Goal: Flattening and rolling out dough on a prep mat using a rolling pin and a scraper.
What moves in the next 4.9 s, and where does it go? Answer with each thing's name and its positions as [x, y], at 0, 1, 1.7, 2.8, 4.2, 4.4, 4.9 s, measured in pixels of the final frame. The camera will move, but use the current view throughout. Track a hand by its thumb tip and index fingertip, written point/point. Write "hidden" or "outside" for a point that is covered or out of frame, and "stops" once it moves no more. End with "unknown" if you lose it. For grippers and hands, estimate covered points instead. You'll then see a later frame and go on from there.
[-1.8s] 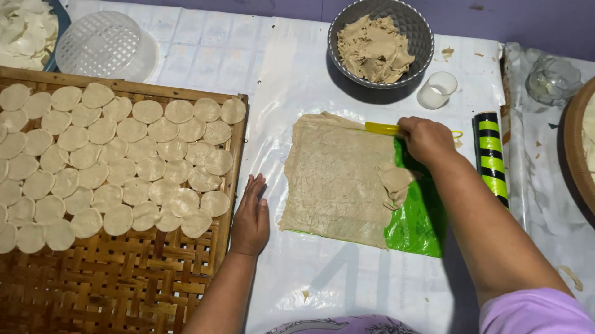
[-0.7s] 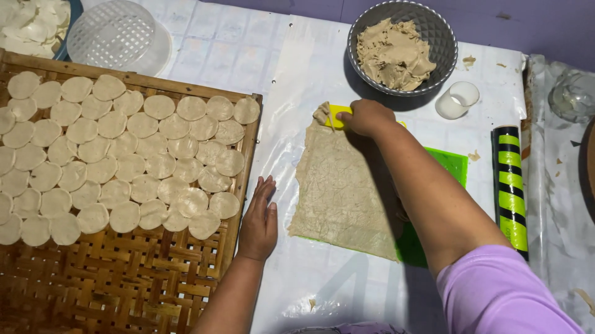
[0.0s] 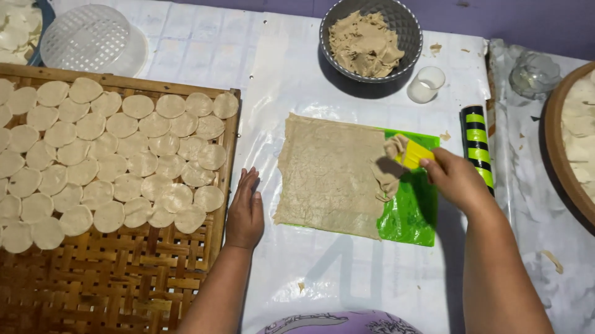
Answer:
yellow plastic scraper: [430, 161] [312, 139] [291, 95] [300, 88] [417, 201] [406, 219] [401, 199]
thin strip of dough: hidden hidden [277, 148] [277, 148] [393, 174] stops
left hand: [256, 195]/[258, 175] [257, 195]/[258, 175] [257, 193]/[258, 172] [256, 191]/[256, 171] [239, 196]/[240, 171] stops
right hand: [426, 163]/[432, 174] [308, 149]/[310, 151] [291, 120]/[300, 121] [295, 108]/[294, 101] [407, 199]/[398, 175] [403, 218]/[390, 195] [390, 207]/[394, 179]

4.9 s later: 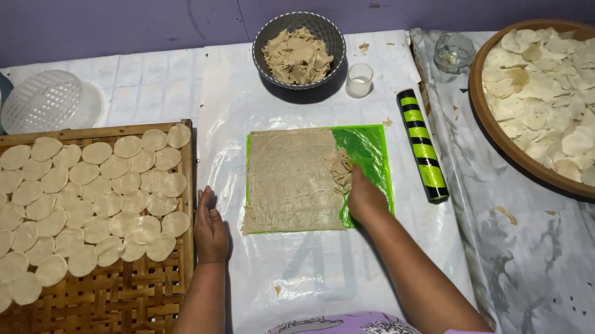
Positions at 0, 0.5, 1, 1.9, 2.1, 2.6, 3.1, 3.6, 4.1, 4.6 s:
yellow plastic scraper: [357, 180] [369, 194] [400, 214] stops
green and black striped rolling pin: [422, 145] [422, 145] [422, 146] [332, 162] [330, 151] [329, 161] [332, 174] [334, 182] [335, 196] [336, 214]
left hand: [213, 209]/[210, 189] [214, 209]/[211, 189] [208, 203]/[211, 185] [306, 143]/[302, 131] [301, 117]/[293, 100] [300, 147]/[296, 128] [304, 144]/[297, 121] [313, 149]/[298, 127] [313, 166]/[301, 140] [316, 203]/[306, 176]
right hand: [356, 193]/[355, 168] [374, 201]/[362, 180] [420, 174]/[443, 157] [346, 145]/[352, 134] [344, 118]/[348, 107] [346, 147]/[356, 138] [355, 144]/[358, 136] [355, 147]/[360, 136] [356, 164]/[363, 150] [353, 201]/[358, 180]

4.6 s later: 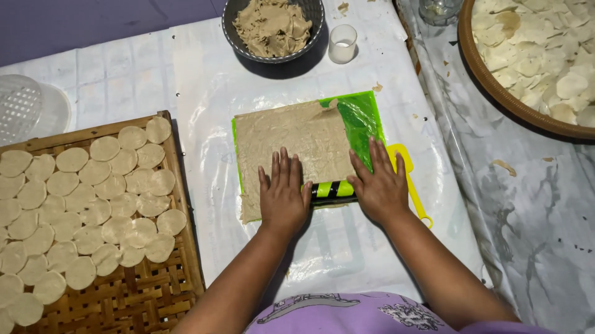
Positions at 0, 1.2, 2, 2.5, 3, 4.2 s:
green and black striped rolling pin: [333, 191] [312, 108] [305, 88] [310, 123] [306, 104] [323, 181]
left hand: [311, 183]/[297, 157] [275, 91]/[262, 70] [299, 102]/[271, 87] [291, 140]/[277, 113] [279, 80]/[261, 63] [300, 178]/[290, 151]
right hand: [348, 175]/[350, 153] [335, 84]/[340, 72] [314, 88]/[336, 77] [342, 131]/[337, 106] [317, 74]/[330, 55] [339, 169]/[351, 142]

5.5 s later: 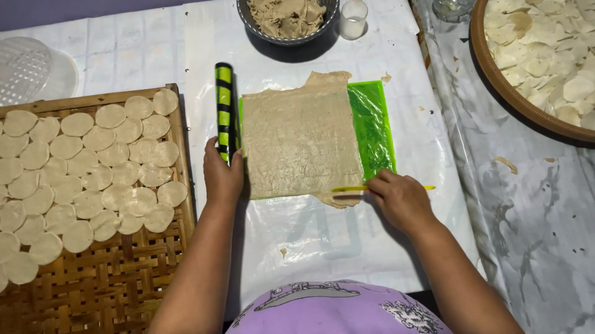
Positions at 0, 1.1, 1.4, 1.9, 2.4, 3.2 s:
yellow plastic scraper: [379, 188] [408, 206] [377, 207] [386, 165] [375, 124] [371, 75]
small flat dough scrap: [339, 199] [339, 199] [336, 198] [352, 151] [343, 153] [343, 153]
left hand: [241, 153]/[216, 139] [237, 162]/[214, 143] stops
right hand: [367, 193]/[369, 192] [394, 204]/[402, 208] [369, 207]/[373, 212] [388, 174]/[377, 155] [370, 128]/[369, 129] [367, 76]/[363, 80]

